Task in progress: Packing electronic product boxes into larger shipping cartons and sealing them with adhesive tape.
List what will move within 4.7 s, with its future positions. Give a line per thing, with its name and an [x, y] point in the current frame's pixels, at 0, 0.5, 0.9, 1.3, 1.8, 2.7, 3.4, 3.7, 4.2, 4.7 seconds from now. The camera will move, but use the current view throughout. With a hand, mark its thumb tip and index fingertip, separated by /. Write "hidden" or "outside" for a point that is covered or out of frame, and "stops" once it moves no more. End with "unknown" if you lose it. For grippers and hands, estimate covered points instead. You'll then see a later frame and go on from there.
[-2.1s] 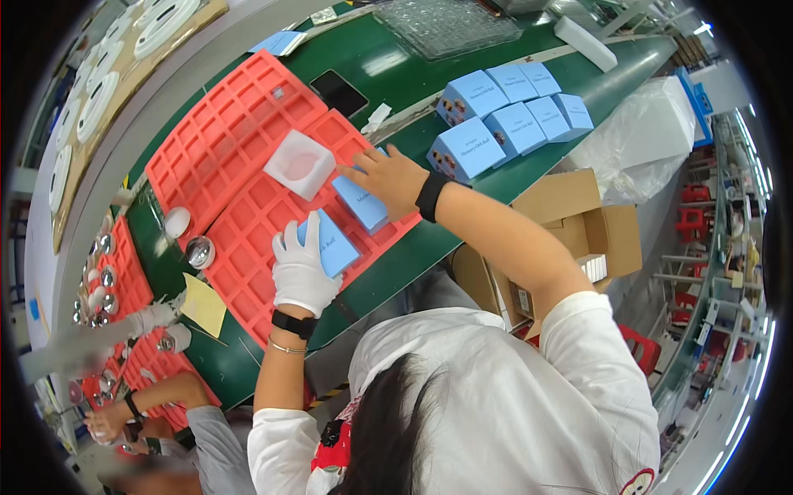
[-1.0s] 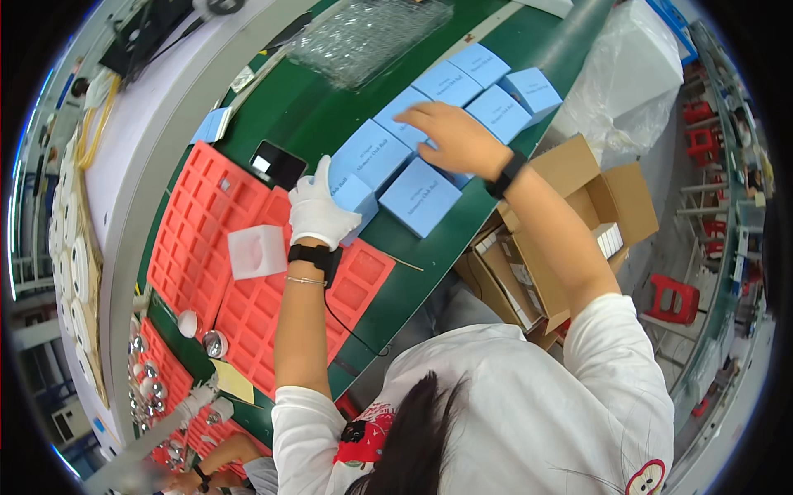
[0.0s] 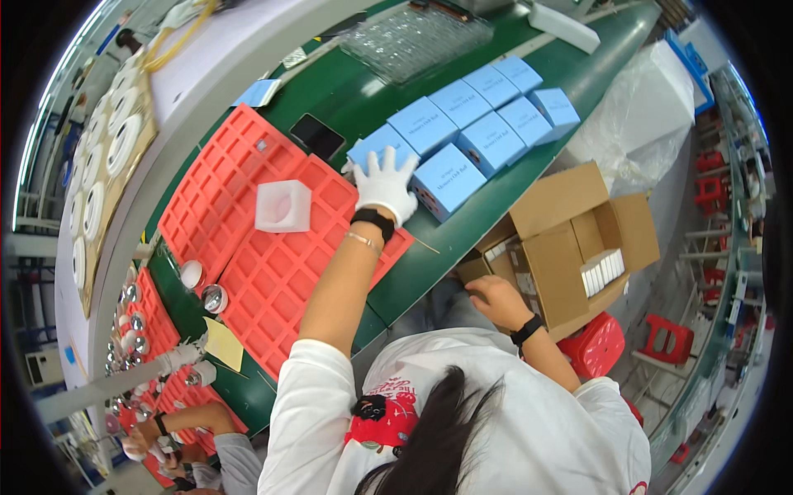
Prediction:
light blue product box with flap lid and grey interior: hidden hidden hidden hidden [532, 415] [542, 416] [487, 379] [343, 397] [276, 278] [316, 276]
left hand: [405, 196]/[406, 160] [274, 315]/[269, 286] [215, 442]/[211, 365] [351, 315]/[388, 287] [581, 364]/[560, 356] [551, 379]/[555, 368] [453, 375]/[455, 364] [328, 414]/[325, 409] [260, 285]/[259, 285] [383, 269]/[370, 257]
right hand: [475, 297]/[471, 286] [324, 376]/[328, 364] [300, 430]/[305, 420] [389, 338]/[392, 337] [516, 403]/[513, 402] [530, 436]/[536, 432] [538, 350]/[529, 348] [417, 309]/[412, 301] [566, 288]/[570, 289] [532, 317]/[530, 319]

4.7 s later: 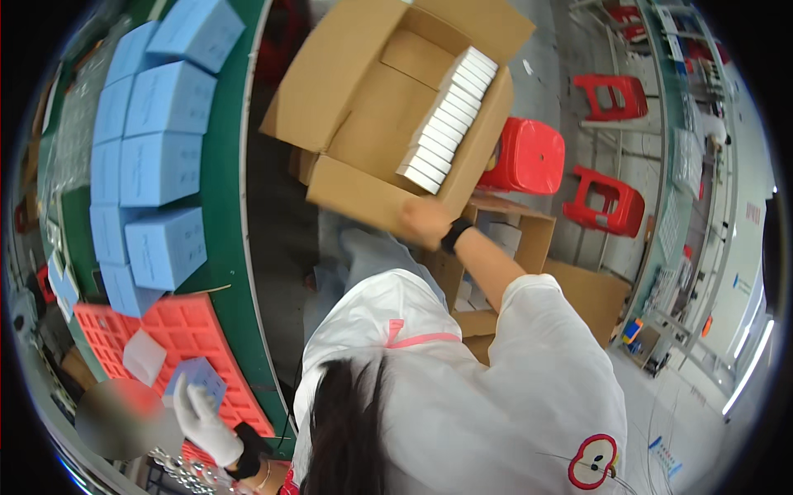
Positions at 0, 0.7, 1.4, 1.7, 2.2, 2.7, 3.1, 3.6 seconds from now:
light blue product box with flap lid and grey interior: [196, 385] [193, 393] [193, 393] [193, 393] [194, 390] [191, 385] [188, 391] [205, 409]
flat white square insert box with hole: [419, 181] [412, 168] [195, 359] [196, 421] [188, 405] [201, 354] [202, 378] [205, 409]
white foam insert: [144, 356] [144, 356] [144, 356] [144, 356] [144, 356] [144, 356] [144, 356] [128, 358]
open brown carton of white insert boxes: [399, 111] [383, 109] [383, 109] [383, 109] [383, 109] [383, 109] [383, 109] hidden
left hand: [191, 387]/[184, 376] [265, 365]/[250, 348] [204, 377]/[195, 352] [210, 435]/[201, 419] [208, 412]/[191, 404] [208, 404]/[188, 397] [208, 409]/[190, 401] [216, 427]/[209, 423]
right hand: [407, 218]/[411, 216] [429, 192]/[402, 172] [192, 365]/[180, 317] [228, 422]/[201, 417] [211, 400]/[197, 400] [221, 355]/[213, 341] [216, 392]/[214, 377] [146, 354]/[138, 361]

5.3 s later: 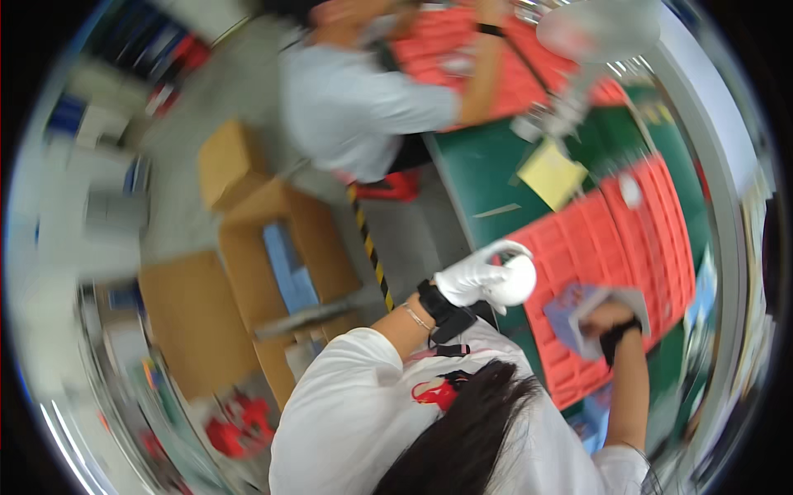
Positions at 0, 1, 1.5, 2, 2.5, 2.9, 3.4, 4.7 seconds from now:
light blue product box with flap lid and grey interior: [586, 319] [592, 324] [576, 412] [576, 412] [576, 412] [566, 360] [577, 345] [579, 333]
white and chrome ball device: [512, 278] [358, 340] [413, 336] [354, 329] [256, 323] [232, 320] [214, 323] [194, 228]
left hand: [513, 271]/[530, 256] [320, 329]/[361, 302] [362, 321]/[419, 287] [315, 318]/[353, 275] [227, 330]/[229, 286] [210, 337]/[209, 293] [199, 344]/[196, 300] [174, 233]/[188, 218]
right hand: [584, 325]/[574, 313] [609, 310]/[603, 309] [660, 478]/[679, 448] outside [522, 433]/[517, 422] [598, 325]/[592, 323] [593, 325]/[590, 320] [572, 346]/[570, 334]

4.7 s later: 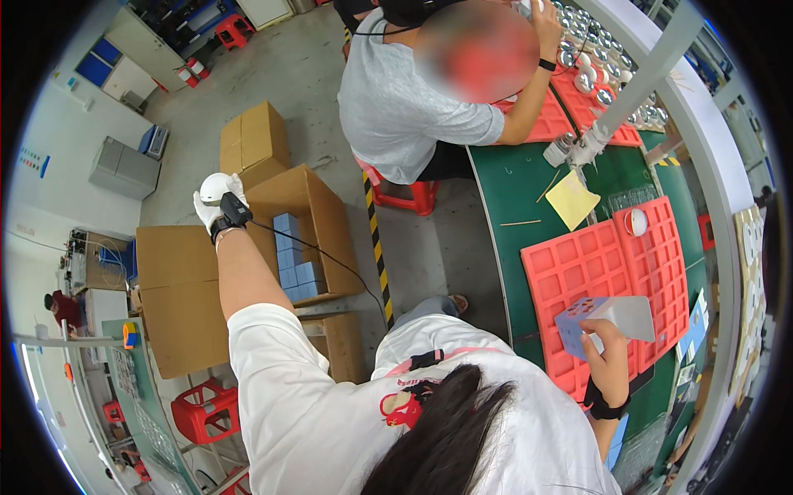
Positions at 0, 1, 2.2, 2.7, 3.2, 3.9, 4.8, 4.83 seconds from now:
white and chrome ball device: [217, 189] [288, 291] [329, 248] [347, 243] [443, 217] [508, 237] [435, 336] [435, 337]
left hand: [194, 189]/[211, 179] [265, 295]/[279, 277] [301, 248]/[328, 237] [320, 239]/[348, 231] [419, 190]/[450, 195] [489, 200]/[524, 218] [409, 305]/[456, 310] [409, 308]/[455, 311]
right hand: [587, 337]/[585, 325] [586, 323]/[585, 310] [588, 323]/[588, 307] [590, 328]/[592, 313] [617, 353]/[622, 343] [621, 369]/[646, 367] [594, 368]/[617, 358] [593, 369]/[615, 359]

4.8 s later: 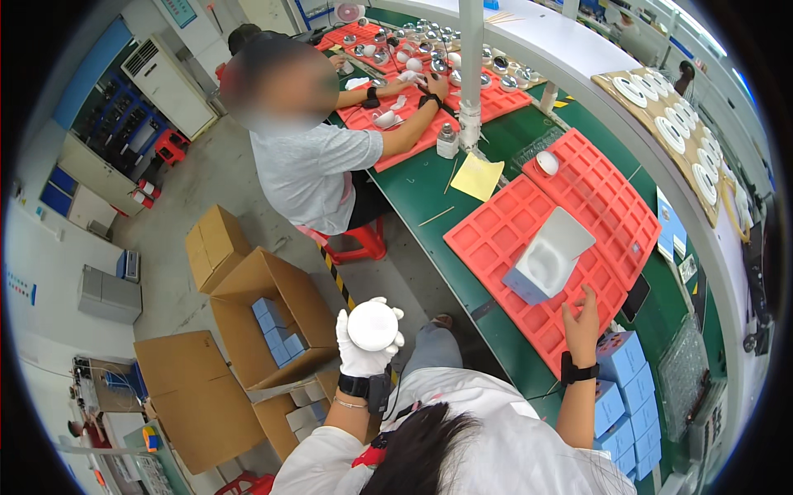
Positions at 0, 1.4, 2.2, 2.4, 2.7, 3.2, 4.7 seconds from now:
white and chrome ball device: [372, 325] [419, 314] [542, 252] [554, 253] [552, 269] [553, 267] [547, 278]
left hand: [338, 306]/[381, 298] [387, 292]/[426, 286] [544, 268]/[542, 241] [556, 276]/[556, 246] [547, 285]/[551, 259] [548, 287]/[551, 259] [539, 289]/[552, 270]
right hand: [565, 306]/[583, 285] [569, 332]/[575, 324] [554, 283]/[573, 265] [552, 284]/[568, 265] [551, 290]/[567, 272] [552, 287]/[566, 270] [550, 295]/[560, 279]

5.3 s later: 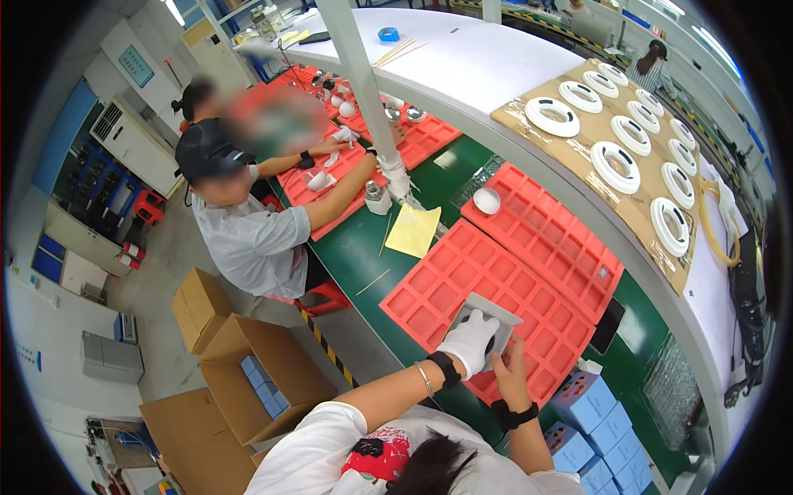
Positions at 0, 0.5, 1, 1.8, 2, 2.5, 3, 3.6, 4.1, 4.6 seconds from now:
light blue product box with flap lid and grey interior: [484, 332] [492, 322] [490, 319] [465, 325] [476, 335] [482, 352] [507, 343] [502, 331] [492, 325] [483, 323]
white and chrome ball device: [484, 339] [487, 335] [475, 320] [483, 333] [483, 333] hidden hidden hidden hidden hidden
left hand: [484, 353]/[491, 328] [487, 347]/[490, 322] [490, 345]/[490, 321] [438, 309]/[439, 293] [467, 324]/[472, 304] [468, 354]/[486, 320] [485, 355]/[504, 317] [485, 346]/[490, 306] [444, 345]/[441, 311] [332, 471]/[332, 471]
right hand: [492, 354]/[506, 333] [496, 347]/[509, 327] [498, 345]/[511, 326] [497, 335]/[505, 313] [498, 330]/[500, 311] [489, 359]/[504, 341] [493, 363]/[506, 316] [484, 352]/[496, 318] [475, 356]/[476, 317] [470, 337]/[475, 297]

